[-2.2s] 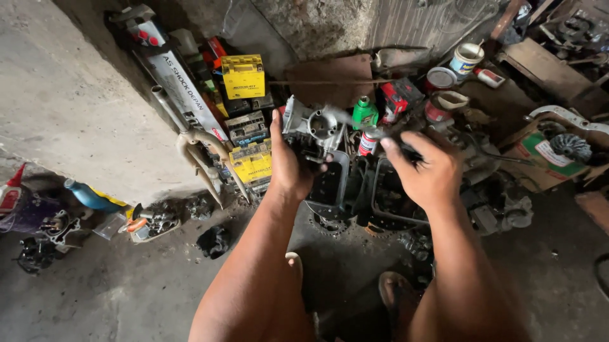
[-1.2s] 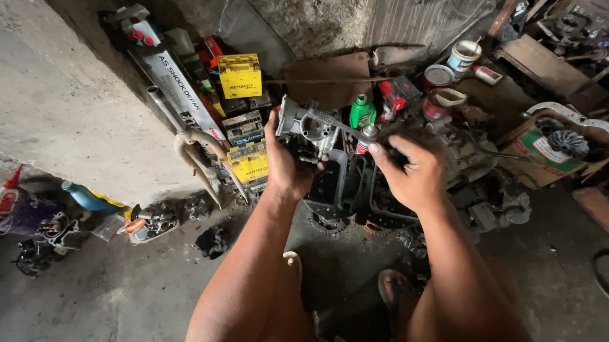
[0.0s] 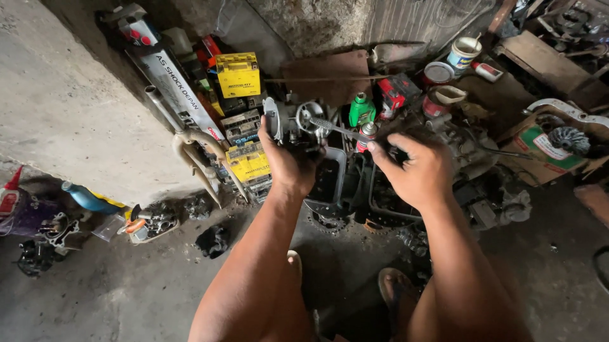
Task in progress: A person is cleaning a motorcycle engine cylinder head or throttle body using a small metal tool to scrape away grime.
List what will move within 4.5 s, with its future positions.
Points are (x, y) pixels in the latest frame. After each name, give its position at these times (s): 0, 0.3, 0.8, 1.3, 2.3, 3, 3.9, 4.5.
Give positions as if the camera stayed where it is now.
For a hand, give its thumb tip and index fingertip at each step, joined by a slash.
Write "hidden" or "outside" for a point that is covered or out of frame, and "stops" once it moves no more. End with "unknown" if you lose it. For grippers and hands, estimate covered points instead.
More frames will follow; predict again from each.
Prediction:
silver metal carburetor body: (297, 123) (292, 122) (289, 122) (283, 120) (306, 120) (312, 124) stops
grimy toothbrush: (356, 136) (353, 136) (351, 140) (362, 134) (366, 139) (360, 145) (360, 149) (357, 146)
left hand: (256, 108)/(300, 115) (251, 110)/(295, 116) (245, 110)/(289, 111) (245, 115)/(279, 111) (289, 117)/(291, 111) (293, 109)/(297, 109) (288, 113)/(300, 113) (284, 107)/(304, 115)
right hand: (372, 145)/(384, 147) (367, 144)/(376, 152) (364, 149)/(375, 159) (376, 150)/(395, 145) (372, 149)/(385, 141) (364, 164)/(373, 159) (371, 150)/(375, 168) (367, 155)/(372, 153)

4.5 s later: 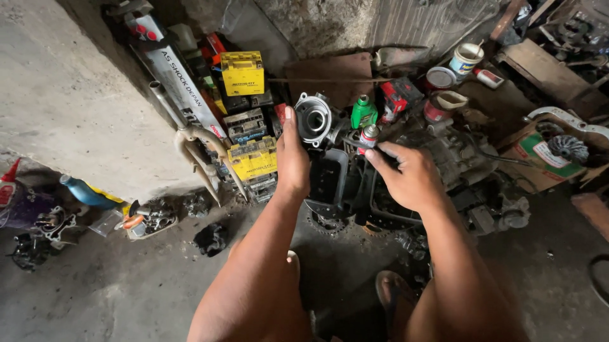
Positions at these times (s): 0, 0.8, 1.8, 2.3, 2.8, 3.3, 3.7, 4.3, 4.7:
silver metal carburetor body: (316, 121) (307, 119) (307, 121) (309, 122) (300, 126) (299, 122) (317, 120) (319, 126) (322, 127)
left hand: (289, 104)/(308, 113) (274, 102)/(297, 106) (277, 94)/(300, 113) (291, 98)/(309, 120) (259, 100)/(302, 120) (262, 98)/(300, 111) (297, 110)/(301, 118) (304, 121)/(298, 119) (307, 116)/(315, 117)
right hand: (371, 155)/(376, 153) (379, 158)/(385, 152) (384, 147)/(388, 141) (383, 152)/(392, 149) (377, 153)/(390, 153) (371, 151)/(378, 146) (373, 148)/(376, 141) (367, 165)/(373, 164) (369, 160)/(375, 155)

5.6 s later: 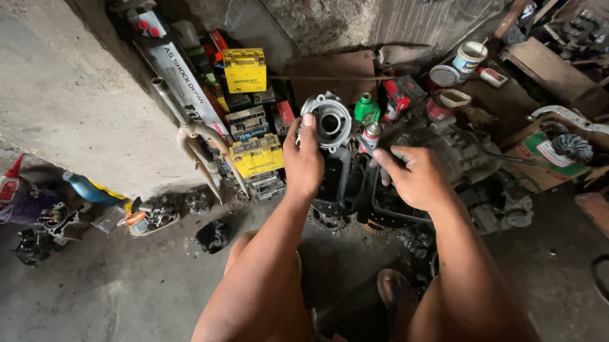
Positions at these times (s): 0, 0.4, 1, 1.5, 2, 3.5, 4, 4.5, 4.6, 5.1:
silver metal carburetor body: (327, 123) (317, 119) (298, 126) (309, 120) (313, 123) (324, 120) (326, 120) (322, 119) (320, 119) (308, 115)
grimy toothbrush: (366, 146) (367, 149) (376, 135) (365, 144) (363, 152) (367, 151) (367, 156) (367, 147) (364, 149) (370, 150)
left hand: (308, 117)/(313, 119) (287, 102)/(309, 115) (255, 102)/(302, 113) (277, 92)/(303, 114) (281, 89)/(300, 115) (298, 112)/(316, 125) (301, 109)/(310, 129) (300, 102)/(303, 131) (297, 98)/(307, 130) (278, 100)/(303, 124)
right hand: (375, 152)/(379, 181) (386, 161)/(387, 161) (391, 159)/(395, 143) (383, 155)/(381, 152) (375, 164)/(379, 160) (381, 163)/(379, 167) (379, 159)/(382, 190) (381, 159)/(386, 153) (377, 159)/(381, 150) (387, 163)/(395, 152)

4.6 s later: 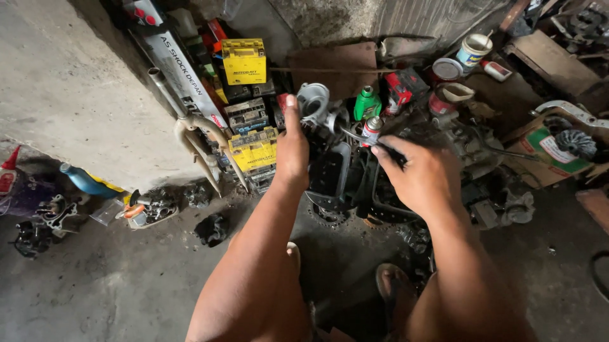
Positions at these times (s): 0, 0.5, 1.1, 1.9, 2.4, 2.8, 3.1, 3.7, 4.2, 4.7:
silver metal carburetor body: (319, 110) (306, 106) (317, 107) (311, 107) (325, 111) (325, 108) (326, 110) (313, 107) (306, 106) (312, 104)
grimy toothbrush: (364, 141) (370, 142) (358, 148) (365, 149) (354, 145) (357, 145) (352, 146) (362, 131) (360, 129) (353, 139)
left hand: (295, 87)/(306, 121) (276, 89)/(301, 115) (287, 89)/(306, 118) (283, 85)/(304, 115) (296, 85)/(317, 117) (295, 87)/(317, 114) (298, 90)/(320, 118) (286, 93)/(305, 116) (284, 91)/(304, 114) (298, 90)/(310, 109)
right hand: (378, 152)/(381, 142) (388, 156)/(396, 144) (371, 156)/(375, 144) (377, 159)/(385, 149) (366, 155)/(368, 144) (373, 157)/(379, 144) (367, 156)/(366, 145) (371, 144)/(381, 136) (371, 148)/(375, 156) (362, 156)/(362, 159)

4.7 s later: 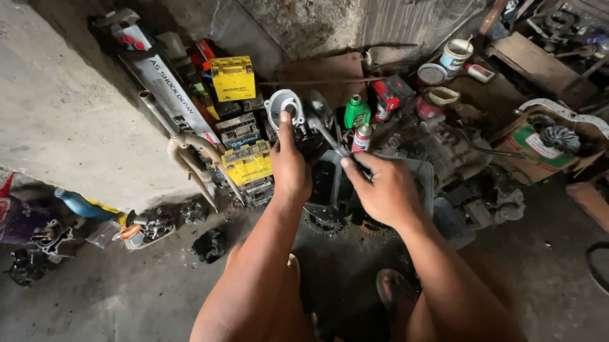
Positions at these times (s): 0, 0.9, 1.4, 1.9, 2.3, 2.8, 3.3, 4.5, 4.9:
silver metal carburetor body: (297, 116) (302, 114) (303, 115) (299, 117) (299, 115) (294, 115) (293, 117) (317, 143) (319, 130)
grimy toothbrush: (339, 148) (340, 142) (337, 143) (333, 147) (344, 132) (338, 138) (341, 137) (349, 136) (364, 124)
left hand: (281, 104)/(296, 121) (289, 107)/(301, 123) (290, 107)/(304, 125) (284, 105)/(300, 122) (283, 104)/(302, 118) (272, 104)/(297, 114) (265, 99)/(297, 109) (287, 108)/(321, 131) (299, 111)/(317, 124)
right hand: (348, 164)/(348, 167) (348, 157)/(351, 171) (344, 156)/(347, 165) (338, 160)/(342, 167) (350, 148)/(349, 165) (348, 154)/(350, 172) (353, 154)/(355, 166) (364, 148)/(368, 141) (381, 135)/(389, 132)

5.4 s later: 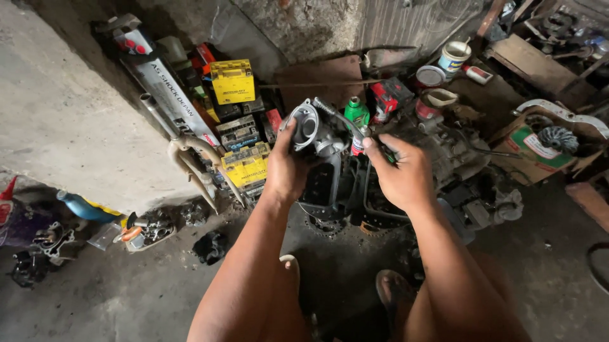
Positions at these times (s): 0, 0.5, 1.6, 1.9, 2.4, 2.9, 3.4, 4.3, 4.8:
silver metal carburetor body: (317, 130) (313, 131) (300, 124) (296, 123) (296, 120) (291, 118) (289, 116) (293, 124) (292, 129)
left hand: (291, 118)/(301, 115) (274, 120)/(304, 120) (267, 119)/(296, 121) (262, 117)/(292, 118) (255, 113)/(292, 112) (266, 121)/(290, 115) (274, 123)/(281, 117) (246, 119)/(282, 118) (241, 115)/(283, 108)
right hand: (370, 143)/(373, 144) (360, 147)/(369, 141) (356, 147)/(366, 139) (367, 142)/(375, 139) (371, 140)/(381, 137) (368, 141)/(374, 139) (368, 143)/(376, 138) (369, 145)/(377, 139) (371, 148)/(384, 141)

